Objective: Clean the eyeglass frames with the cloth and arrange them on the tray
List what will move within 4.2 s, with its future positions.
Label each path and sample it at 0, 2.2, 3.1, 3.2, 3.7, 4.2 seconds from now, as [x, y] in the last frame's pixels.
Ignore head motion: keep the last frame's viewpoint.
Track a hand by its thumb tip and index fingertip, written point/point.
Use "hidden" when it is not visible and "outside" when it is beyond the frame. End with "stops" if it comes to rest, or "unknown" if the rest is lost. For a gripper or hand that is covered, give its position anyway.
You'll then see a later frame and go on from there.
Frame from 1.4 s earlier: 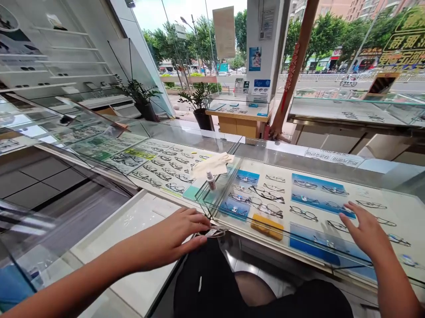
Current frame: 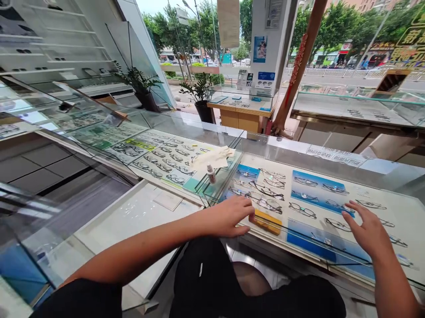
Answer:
dark thin-rimmed eyeglass frames: hidden hidden [273, 170] [280, 171] [280, 170] [283, 173]

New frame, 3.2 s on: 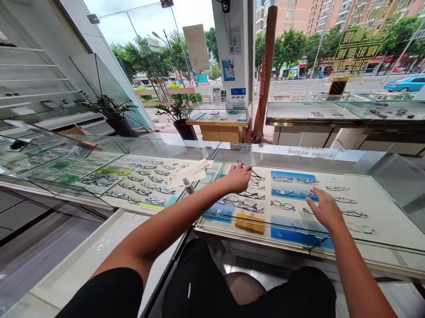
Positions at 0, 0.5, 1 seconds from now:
left hand: [243, 182]/[250, 179] [256, 179]/[253, 179] [256, 181]/[253, 180]

